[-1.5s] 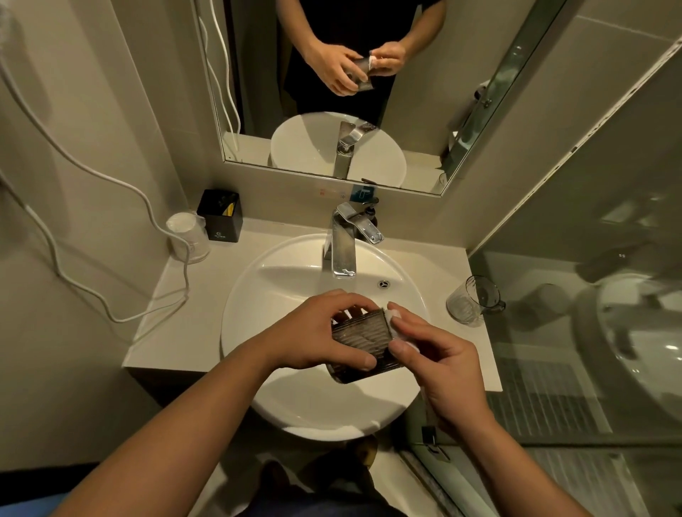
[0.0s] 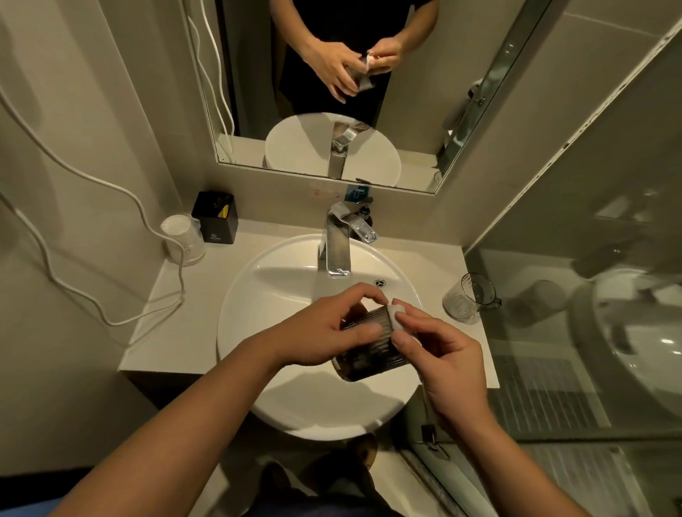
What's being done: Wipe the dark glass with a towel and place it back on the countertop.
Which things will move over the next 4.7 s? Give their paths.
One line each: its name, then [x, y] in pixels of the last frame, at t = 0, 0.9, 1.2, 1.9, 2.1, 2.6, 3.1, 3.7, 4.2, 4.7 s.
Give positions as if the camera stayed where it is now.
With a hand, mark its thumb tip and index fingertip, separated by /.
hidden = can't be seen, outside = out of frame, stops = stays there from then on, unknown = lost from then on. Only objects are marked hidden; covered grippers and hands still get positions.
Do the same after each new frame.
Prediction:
dark ribbed glass tumbler: [370, 346] [368, 349] [355, 306] [362, 254] [366, 249] [377, 255] [390, 258] [397, 261] [383, 261] [385, 268]
small white towel: [396, 318] [405, 319] [465, 281] [393, 260] [396, 242] [419, 249] [433, 247] [440, 249] [421, 247] [422, 252]
left hand: [383, 331]/[387, 302] [380, 323]/[379, 324] [361, 286]/[355, 279] [370, 223]/[366, 222] [376, 216]/[370, 220] [378, 224]/[378, 219] [405, 228]/[374, 225] [417, 250]/[392, 230] stops
right hand: [396, 338]/[398, 315] [420, 318]/[416, 303] [503, 272]/[498, 255] [410, 265]/[403, 220] [391, 262]/[414, 203] [421, 253]/[449, 202] [440, 262]/[470, 210] [449, 257]/[472, 208] [427, 258]/[447, 210] [430, 258]/[447, 210]

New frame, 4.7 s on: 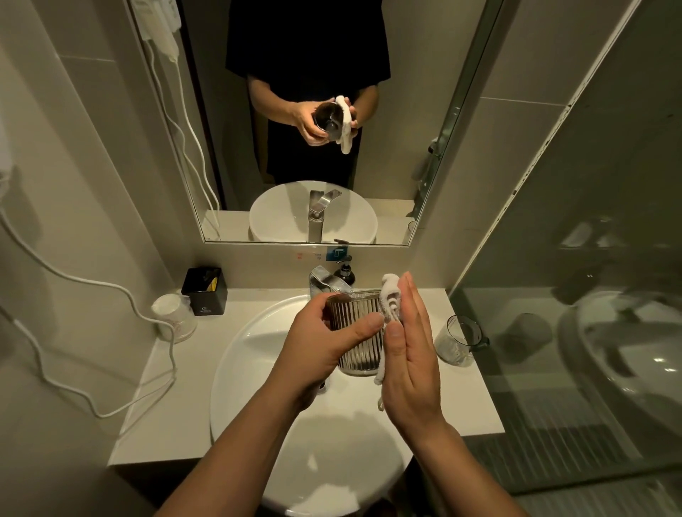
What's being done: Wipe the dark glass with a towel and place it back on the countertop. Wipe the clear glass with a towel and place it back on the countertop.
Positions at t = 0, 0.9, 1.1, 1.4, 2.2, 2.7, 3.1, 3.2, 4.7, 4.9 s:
dark ribbed glass tumbler: [358, 333] [387, 341] [395, 338] [393, 327] [403, 302] [412, 276] [406, 280] [406, 279] [394, 287] [394, 287]
small white towel: [389, 313] [395, 393] [390, 401] [394, 395] [436, 387] [455, 399] stops
left hand: [379, 316]/[359, 298] [398, 347]/[381, 302] [403, 353]/[388, 298] [406, 340]/[384, 287] [418, 318]/[385, 287] [420, 302]/[397, 275] [407, 294]/[399, 267] [407, 293]/[398, 267] [461, 352]/[449, 319] [466, 350]/[455, 321]
right hand: [396, 319]/[404, 275] [411, 307]/[389, 300] [388, 327]/[360, 325] [393, 349]/[378, 344] [437, 389]/[442, 365] [413, 290]/[414, 269] [410, 298]/[407, 266] [409, 298]/[406, 269] [465, 355]/[466, 317] [465, 350]/[466, 320]

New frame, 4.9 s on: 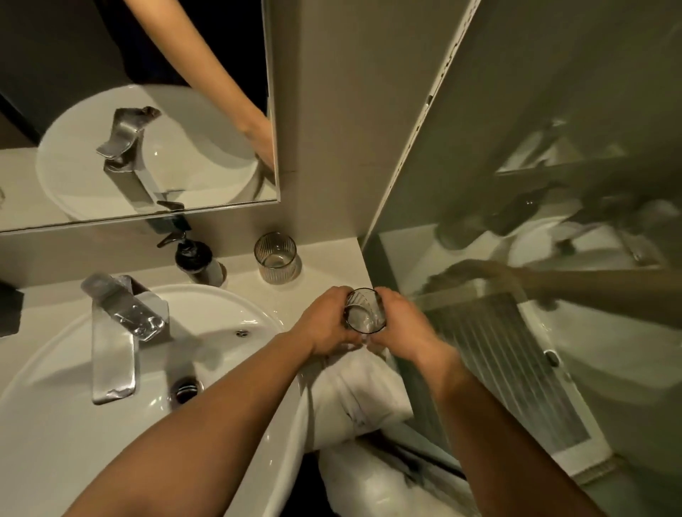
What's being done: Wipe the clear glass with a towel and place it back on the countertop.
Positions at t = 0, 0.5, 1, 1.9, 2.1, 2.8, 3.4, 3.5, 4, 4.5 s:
clear glass mug with handle: [364, 312] [304, 329] [217, 413] [236, 419] [237, 425] [182, 477] [156, 474] [162, 458] [148, 462] [109, 479]
small white towel: [360, 389] [360, 389] [355, 387] [350, 294] [271, 330] [222, 421] [212, 402] [217, 391] [199, 391] [184, 402]
left hand: [365, 340]/[356, 297] [314, 374]/[295, 292] [236, 442]/[197, 366] [259, 451]/[217, 374] [258, 457]/[221, 362] [191, 489]/[184, 389] [155, 421]/[162, 390] [159, 412]/[175, 381] [155, 414]/[169, 376] [115, 384]/[153, 376]
right hand: [364, 341]/[370, 296] [315, 371]/[306, 293] [339, 368]/[360, 369] [340, 324]/[346, 293] [283, 369]/[285, 342] [207, 497]/[171, 460] [182, 438]/[197, 436] [189, 418]/[203, 422] [158, 437]/[171, 403] [96, 501]/[133, 425]

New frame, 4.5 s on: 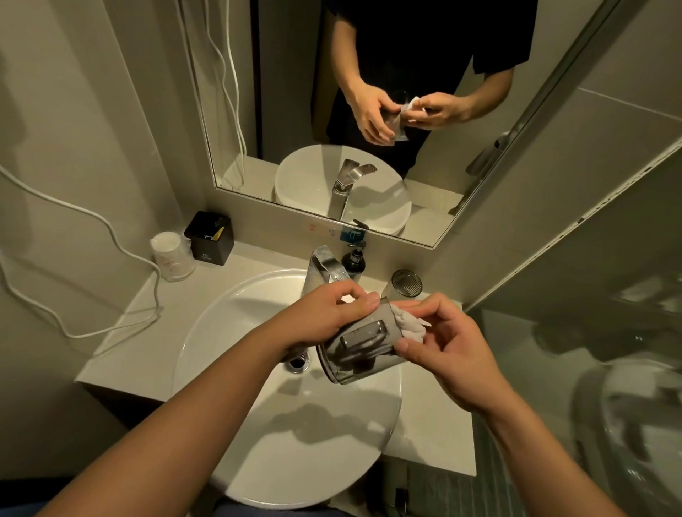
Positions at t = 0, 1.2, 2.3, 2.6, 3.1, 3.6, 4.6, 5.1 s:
clear glass mug with handle: [361, 343] [371, 337] [391, 338] [401, 328] [394, 349] [406, 339] [392, 302] [386, 286]
small white towel: [392, 329] [390, 322] [410, 325] [413, 323] [418, 332] [415, 325] [532, 311] [448, 270]
left hand: [381, 296]/[373, 309] [374, 272]/[374, 311] [396, 342]/[399, 305] [410, 362]/[406, 292] [402, 347]/[398, 326] [420, 365]/[407, 307] [405, 306]/[381, 275] [409, 289]/[372, 256]
right hand: [394, 335]/[402, 315] [401, 326]/[412, 315] [426, 325]/[438, 314] [427, 317]/[435, 313] [433, 324]/[438, 314] [423, 309]/[434, 312] [540, 269]/[539, 270] [436, 287]/[443, 256]

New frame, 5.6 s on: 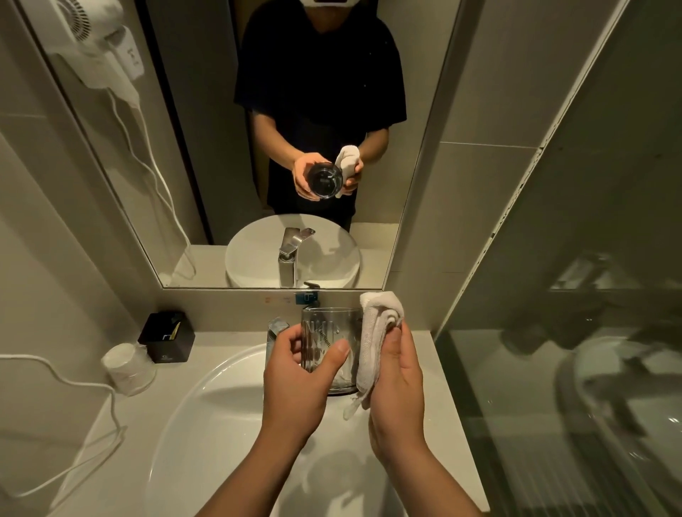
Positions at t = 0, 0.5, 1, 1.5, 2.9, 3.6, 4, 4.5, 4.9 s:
clear glass mug with handle: [331, 350] [335, 349] [332, 358] [342, 356] [346, 354] [337, 340] [345, 340] [343, 345] [354, 343]
small white towel: [375, 340] [388, 336] [370, 337] [389, 332] [384, 349] [368, 344] [383, 336] [375, 348] [391, 338]
left hand: [343, 343]/[310, 326] [347, 342]/[315, 316] [363, 347]/[324, 325] [352, 353]/[320, 318] [366, 332]/[319, 312] [351, 317]/[324, 310] [347, 323]/[329, 318] [366, 335]/[349, 319] [360, 341]/[337, 312]
right hand: [391, 331]/[386, 310] [383, 335]/[394, 308] [379, 346]/[370, 320] [379, 338]/[399, 307] [382, 355]/[406, 315] [368, 352]/[392, 307] [382, 344]/[403, 302] [376, 354]/[393, 311] [390, 342]/[410, 302]

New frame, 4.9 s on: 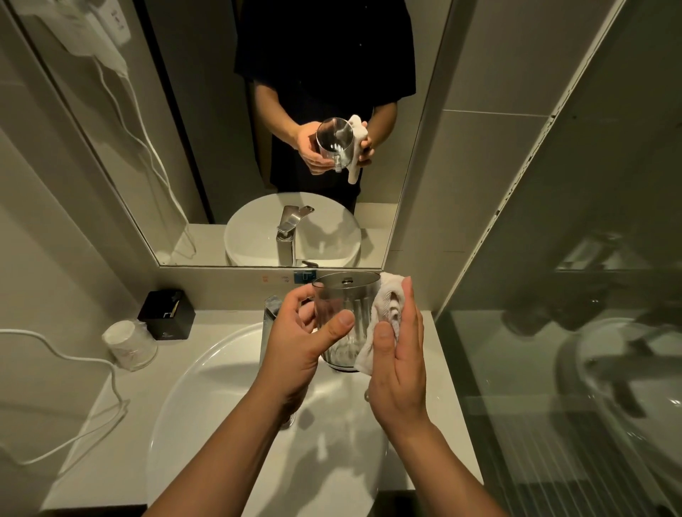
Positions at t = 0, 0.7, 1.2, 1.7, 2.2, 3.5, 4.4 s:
clear glass mug with handle: [346, 321] [345, 324] [315, 303] [352, 317] [374, 317] [417, 329] [409, 304]
small white towel: [384, 317] [383, 317] [375, 346] [394, 323] [376, 377] [444, 436] [444, 436]
left hand: [352, 319]/[331, 290] [362, 325]/[327, 291] [332, 296]/[301, 276] [367, 311]/[351, 282] [389, 328]/[358, 282] [425, 355]/[404, 310] [414, 317]/[401, 293]
right hand: [383, 320]/[405, 280] [383, 317]/[399, 279] [377, 333]/[367, 302] [408, 287]/[388, 276] [393, 319]/[356, 319] [433, 358]/[438, 307] [413, 323]/[415, 296]

